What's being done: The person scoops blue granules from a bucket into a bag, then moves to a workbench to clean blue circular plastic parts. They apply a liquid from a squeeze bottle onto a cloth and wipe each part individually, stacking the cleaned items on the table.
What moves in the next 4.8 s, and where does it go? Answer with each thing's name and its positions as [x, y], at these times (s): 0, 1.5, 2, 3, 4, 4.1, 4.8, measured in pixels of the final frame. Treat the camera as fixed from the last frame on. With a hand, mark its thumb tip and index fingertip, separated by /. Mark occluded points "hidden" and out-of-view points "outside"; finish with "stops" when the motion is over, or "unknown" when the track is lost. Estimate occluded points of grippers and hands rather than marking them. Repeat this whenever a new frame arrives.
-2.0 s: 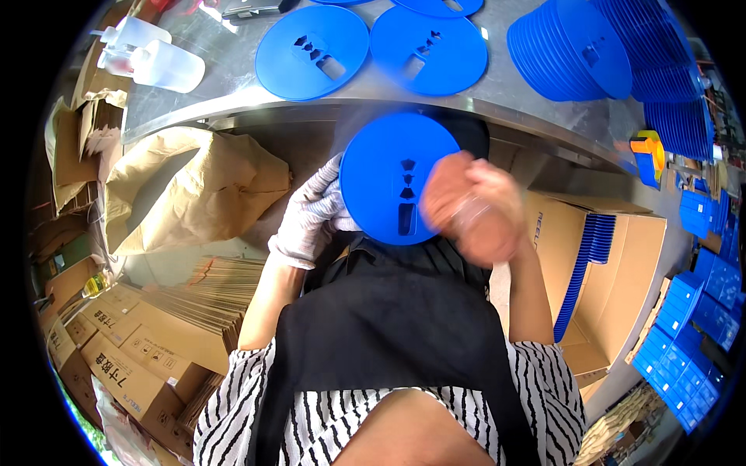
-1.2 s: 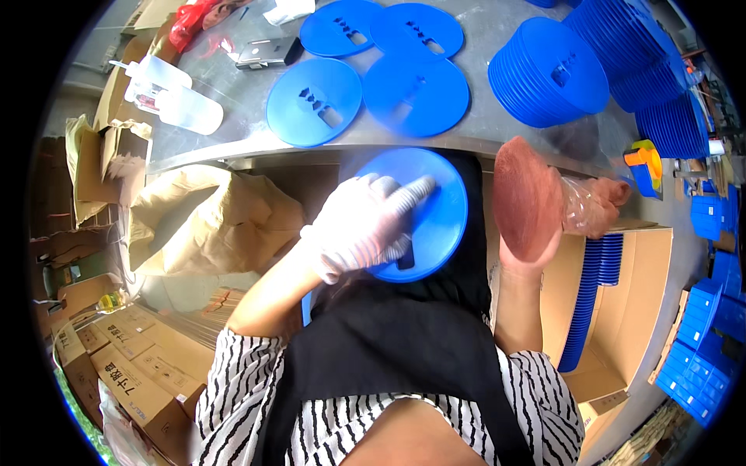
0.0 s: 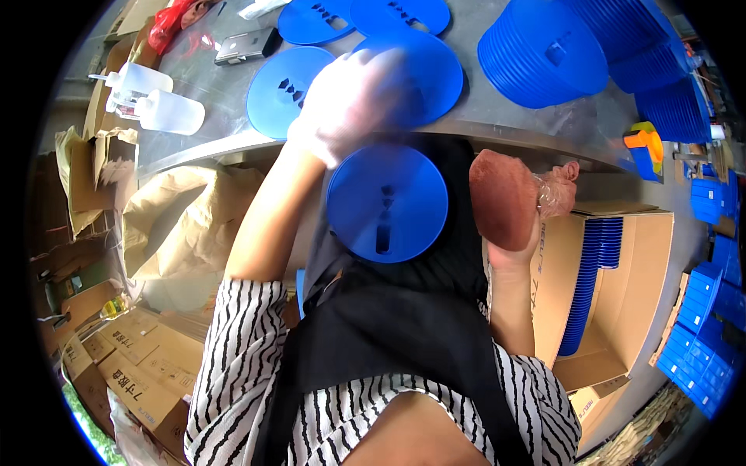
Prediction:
reddish-brown cloth pad: [515, 198] [335, 249] [525, 197] [439, 150] [481, 219] [474, 219] [347, 233]
blue plastic reel: [386, 203] [386, 198] [378, 204] [341, 194] [405, 78] stops
left hand: [386, 93]/[396, 57] [333, 230]/[337, 201] [340, 219]/[347, 193] [321, 183]/[337, 144] [312, 198]/[318, 171] [313, 208]/[318, 180] [320, 227]/[321, 200]
right hand: [526, 199]/[514, 177] [357, 242]/[348, 217] [517, 198]/[522, 180] [411, 177]/[421, 154] [498, 211]/[470, 183] [492, 214]/[464, 184] [366, 234]/[359, 208]

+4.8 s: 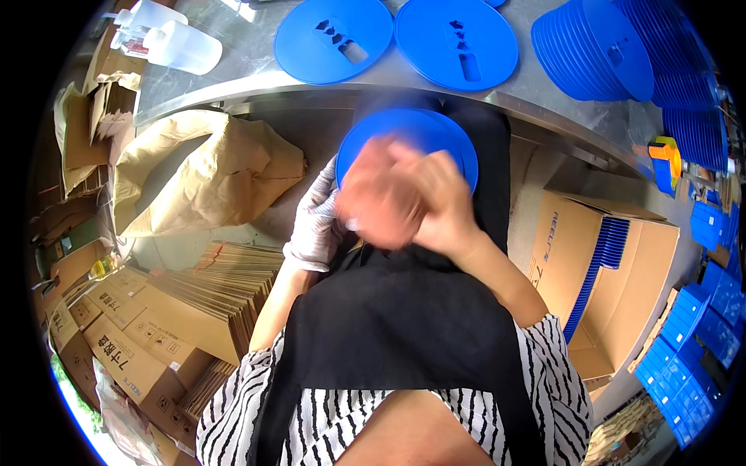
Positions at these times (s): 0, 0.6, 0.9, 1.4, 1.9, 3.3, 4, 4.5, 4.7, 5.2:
reddish-brown cloth pad: [379, 196] [347, 238] [538, 177] [557, 161] [414, 241] [491, 190] [401, 165] [382, 134] [338, 231] [538, 178]
blue plastic reel: [402, 167] [397, 168] [399, 171] [398, 165] [373, 121] [455, 36] stops
blue plastic reel: hidden [471, 170] [471, 170] [471, 170] [471, 170] [410, 169] [385, 174] [385, 178] [389, 166] [391, 167]
left hand: [346, 187]/[347, 157] [343, 193]/[343, 160] [324, 178]/[322, 154] [392, 185]/[422, 150] [368, 128]/[404, 92] [346, 181]/[351, 150] [335, 206]/[339, 172] [335, 199]/[337, 165] [341, 188]/[342, 161] [371, 191]/[390, 161]
right hand: [399, 199]/[398, 169] [370, 229]/[356, 208] [523, 184]/[539, 162] [546, 170]/[548, 144] [424, 225]/[433, 204] [494, 195]/[489, 150] [396, 181]/[404, 145] [381, 159]/[390, 119] [357, 218]/[343, 196] [535, 181]/[531, 164]

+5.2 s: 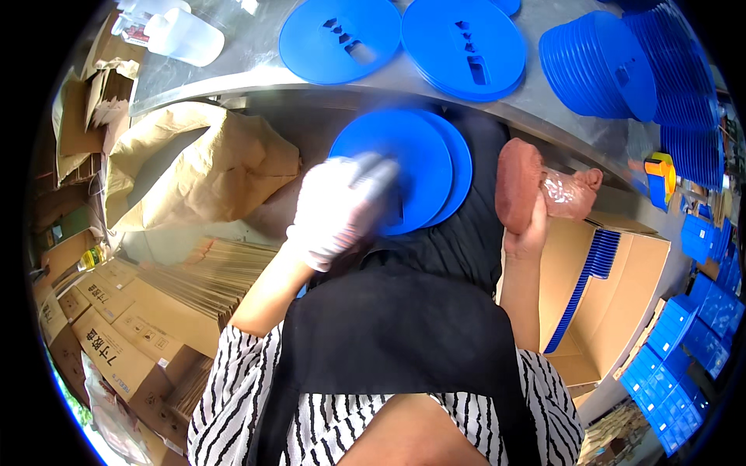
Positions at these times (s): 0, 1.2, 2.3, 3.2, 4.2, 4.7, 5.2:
reddish-brown cloth pad: [536, 189] [519, 128] [479, 198] [540, 208] [484, 134] [501, 233] [558, 222]
blue plastic reel: [390, 171] [310, 113] [468, 46] stops
blue plastic reel: [460, 169] [460, 169] [405, 163] [430, 154] [473, 188] stops
left hand: [370, 195]/[391, 166] [321, 113]/[343, 80] [340, 178]/[343, 153] [354, 173]/[356, 136] [443, 194]/[442, 156] [435, 202]/[437, 164] [406, 182]/[412, 152]
right hand: [533, 192]/[529, 174] [501, 135]/[513, 113] [491, 197]/[472, 174] [551, 212]/[539, 184] [478, 154]/[503, 137] [509, 233]/[515, 218] [564, 224]/[558, 210]

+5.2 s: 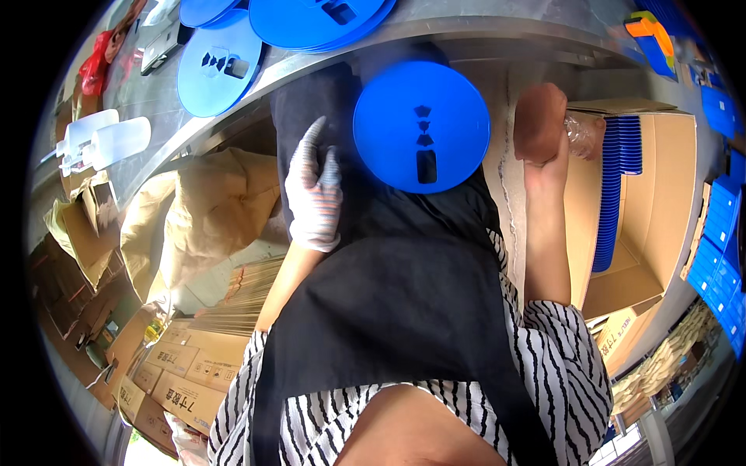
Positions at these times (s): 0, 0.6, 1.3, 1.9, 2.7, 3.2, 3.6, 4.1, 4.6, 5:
reddish-brown cloth pad: [552, 126] [555, 93] [497, 77] [589, 99] hidden hidden [231, 168] [197, 201] [259, 296] [226, 300]
blue plastic reel: [421, 127] [400, 118] [224, 62] outside outside stops
stack of blue plastic reels: outside outside outside outside outside outside [214, 244] [217, 261] [224, 254] [230, 253]
left hand: [339, 154]/[331, 123] [396, 129]/[399, 61] [235, 74]/[222, 10] outside outside outside [224, 299]/[211, 266] [235, 300]/[226, 275] [246, 295]/[239, 273] [259, 293]/[245, 281]
right hand: [559, 125]/[548, 112] [522, 116]/[533, 68] [476, 95]/[485, 65] [600, 105]/[587, 68] unknown

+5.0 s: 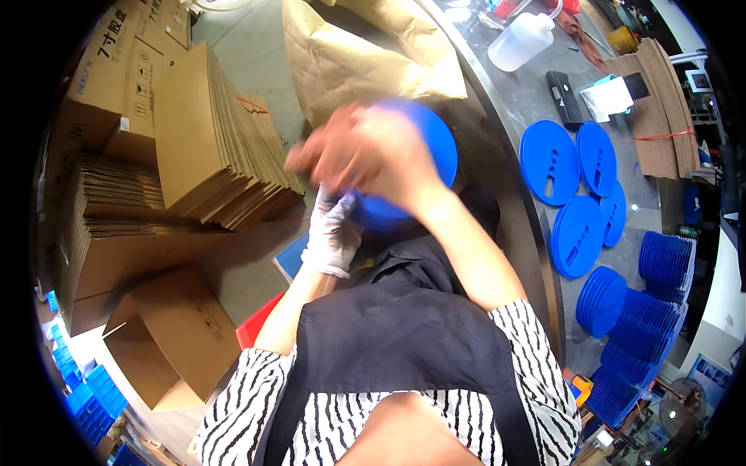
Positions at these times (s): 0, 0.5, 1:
reddish-brown cloth pad: [336, 151] [464, 140] [423, 158]
stack of blue plastic reels: [399, 163] [385, 168] [402, 135]
left hand: [351, 199]/[340, 165] [344, 192]/[330, 160] [357, 173]/[353, 141]
right hand: [359, 170]/[358, 134] [449, 149]/[463, 127] [400, 173]/[413, 140]

